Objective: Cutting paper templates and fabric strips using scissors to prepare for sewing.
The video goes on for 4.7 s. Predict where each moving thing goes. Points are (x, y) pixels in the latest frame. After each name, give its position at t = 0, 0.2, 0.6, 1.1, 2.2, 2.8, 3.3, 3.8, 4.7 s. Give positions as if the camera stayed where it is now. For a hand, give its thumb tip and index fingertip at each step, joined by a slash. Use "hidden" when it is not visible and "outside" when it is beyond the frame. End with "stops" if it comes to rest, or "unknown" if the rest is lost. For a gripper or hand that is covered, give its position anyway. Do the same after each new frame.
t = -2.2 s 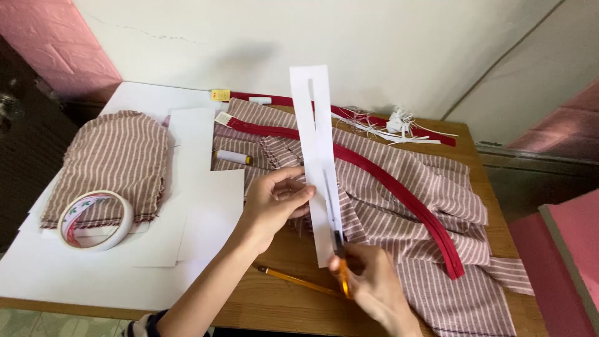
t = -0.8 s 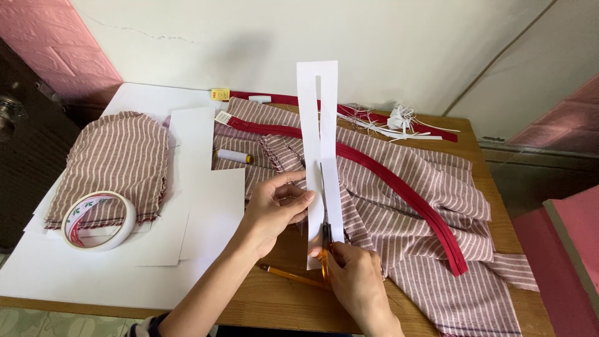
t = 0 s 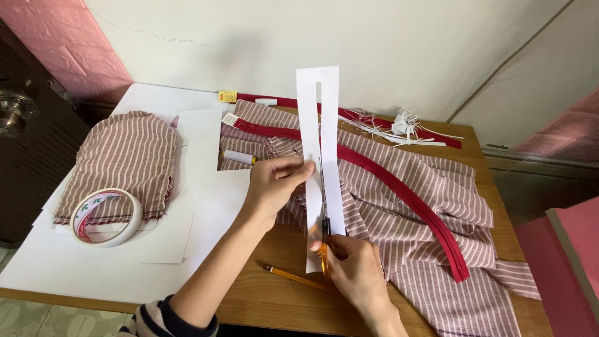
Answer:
white slotted paper template: (315, 164) (315, 165) (317, 169) (320, 172) (319, 179) (320, 181) (323, 189) (311, 195) (313, 202)
orange-handled scissors: (325, 223) (324, 222) (326, 218) (328, 212) (329, 202) (330, 192) (333, 186) (322, 191) (323, 189)
left hand: (315, 169)/(312, 162) (313, 170)/(310, 161) (317, 174)/(313, 166) (318, 175)/(315, 166) (314, 167)/(312, 157) (316, 159)/(313, 160) (310, 170)/(311, 171) (307, 137)/(305, 132) (315, 139)/(307, 141)
right hand: (312, 245)/(324, 267) (310, 243)/(321, 263) (312, 241)/(315, 249) (316, 234)/(326, 252) (318, 225)/(321, 223) (315, 217)/(323, 232) (317, 211)/(324, 226) (319, 219)/(315, 213) (314, 207)/(325, 235)

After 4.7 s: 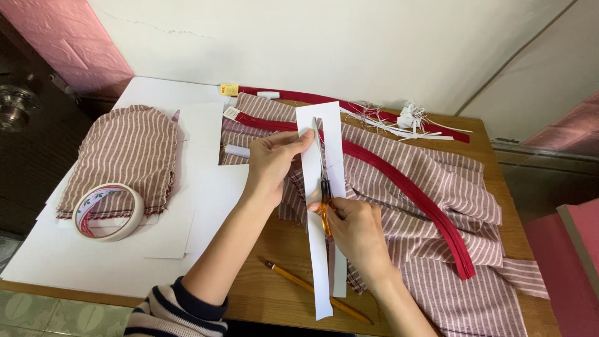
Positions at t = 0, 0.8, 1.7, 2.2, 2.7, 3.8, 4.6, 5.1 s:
white slotted paper template: (314, 197) (316, 198) (282, 206) (289, 198) (304, 201) (307, 196) (294, 180) (284, 178)
orange-handled scissors: (325, 183) (330, 194) (379, 186) (375, 190) (323, 187) (326, 190) (354, 187) (383, 161)
left hand: (316, 132)/(309, 135) (308, 122)/(305, 126) (313, 138)/(310, 137) (302, 125)/(301, 125) (303, 126)/(300, 123) (291, 118)/(289, 122) (273, 111)/(270, 106) (287, 126)/(280, 111)
right hand: (316, 202)/(326, 230) (321, 214)/(327, 243) (387, 205)/(387, 226) (398, 205)/(383, 236) (323, 201)/(321, 237) (333, 198)/(338, 241) (323, 212)/(340, 194) (343, 194)/(363, 174)

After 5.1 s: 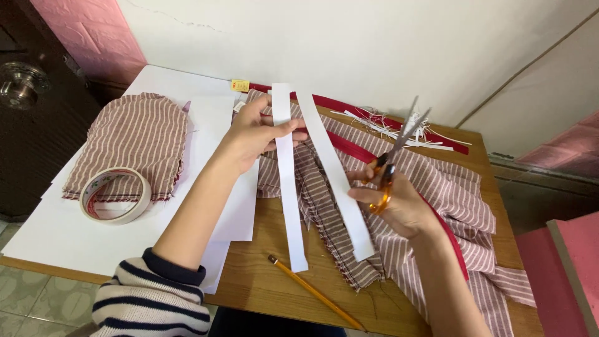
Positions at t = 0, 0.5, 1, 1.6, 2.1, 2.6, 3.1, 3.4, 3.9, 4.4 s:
white slotted paper template: (292, 173) (293, 155) (299, 162) (313, 159) (322, 162) (324, 161) (324, 162) (324, 163) (326, 160) (324, 158)
orange-handled scissors: (388, 164) (378, 174) (401, 179) (398, 212) (382, 234) (366, 256) (369, 252) (370, 251) (376, 251) (378, 254)
left hand: (300, 123)/(293, 109) (263, 100)/(255, 96) (316, 171)/(307, 164) (330, 223)/(323, 204) (337, 218)/(340, 211) (341, 222)/(343, 209) (347, 219)/(348, 210) (349, 218)/(350, 210) (328, 177)/(337, 189) (341, 176)/(342, 175)
right hand: (348, 192)/(368, 175) (340, 218)/(357, 190) (350, 206)/(374, 185) (363, 217)/(375, 209) unknown

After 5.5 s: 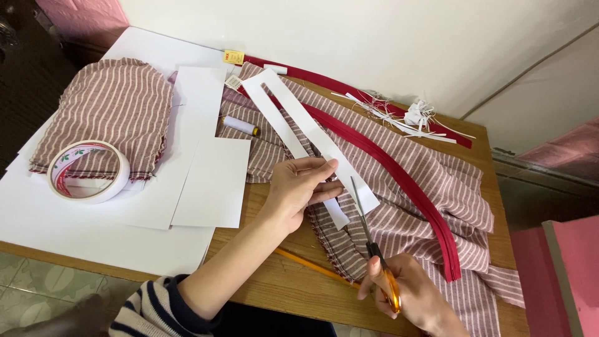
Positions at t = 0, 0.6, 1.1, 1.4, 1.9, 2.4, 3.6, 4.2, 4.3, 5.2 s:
orange-handled scissors: (373, 248) (376, 250) (376, 253) (375, 251) (373, 250) (372, 250) (373, 246) (376, 242) (377, 243) (378, 237)
right hand: (374, 263)/(364, 304) (378, 265)/(373, 309) (378, 269)/(374, 307) (377, 269)/(372, 306) (375, 267)/(374, 307) (377, 267)/(367, 305) (376, 260)/(378, 301) (378, 258)/(376, 292) (378, 258)/(375, 293) (377, 250)/(375, 285)

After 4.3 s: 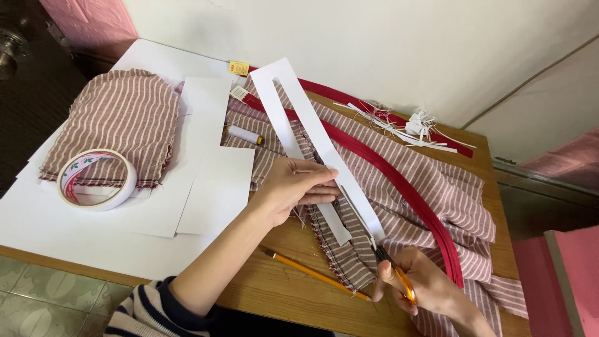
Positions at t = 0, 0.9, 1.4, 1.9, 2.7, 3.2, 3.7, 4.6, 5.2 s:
white slotted paper template: (322, 150) (323, 147) (326, 152) (327, 153) (332, 152) (335, 151) (334, 157) stops
orange-handled scissors: (380, 252) (380, 245) (384, 244) (381, 240) (375, 228) (375, 226) (372, 223) (369, 216) (367, 213)
left hand: (335, 174)/(337, 169) (337, 168)/(337, 165) (323, 146)/(328, 143) (327, 152)/(332, 149) (335, 155)/(338, 151) (334, 151)/(336, 152) (326, 147)/(329, 142) (333, 150)/(337, 148) (322, 132)/(326, 131)
right hand: (381, 267)/(378, 302) (379, 259)/(378, 294) (382, 257)/(380, 289) (380, 250)/(383, 283) (374, 244)/(376, 271) (376, 243)/(378, 270) (373, 241)/(376, 269) (369, 233)/(368, 257) (366, 229)/(365, 255)

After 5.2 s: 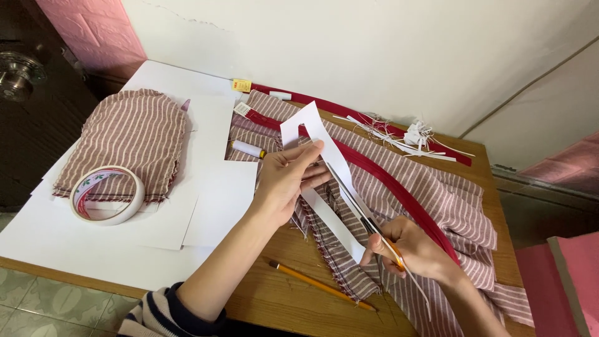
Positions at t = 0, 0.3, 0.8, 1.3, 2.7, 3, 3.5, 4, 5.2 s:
white slotted paper template: (335, 170) (335, 170) (340, 173) (339, 175) (325, 177) (324, 178) (324, 180) (325, 181) (310, 172)
orange-handled scissors: (368, 223) (367, 223) (369, 219) (374, 212) (355, 183) (352, 180) (352, 179) (353, 180) (394, 110)
thin white paper sliver: (407, 271) (402, 271) (407, 269) (398, 249) (373, 228) (368, 224) (368, 219) (370, 210) hidden
left hand: (321, 147)/(325, 145) (321, 148)/(326, 145) (328, 154)/(330, 151) (312, 144)/(294, 123) (305, 110)/(301, 109) (306, 112)/(302, 111) (308, 116)/(304, 114) (308, 116)/(303, 114) (241, 117)/(246, 114)
right hand: (367, 239)/(367, 265) (368, 240)/(367, 266) (368, 235)/(366, 259) (371, 231)/(368, 253) (350, 196)/(369, 223) (347, 192)/(363, 220) (349, 194)/(363, 218) (352, 195)/(363, 219) (404, 126)/(420, 112)

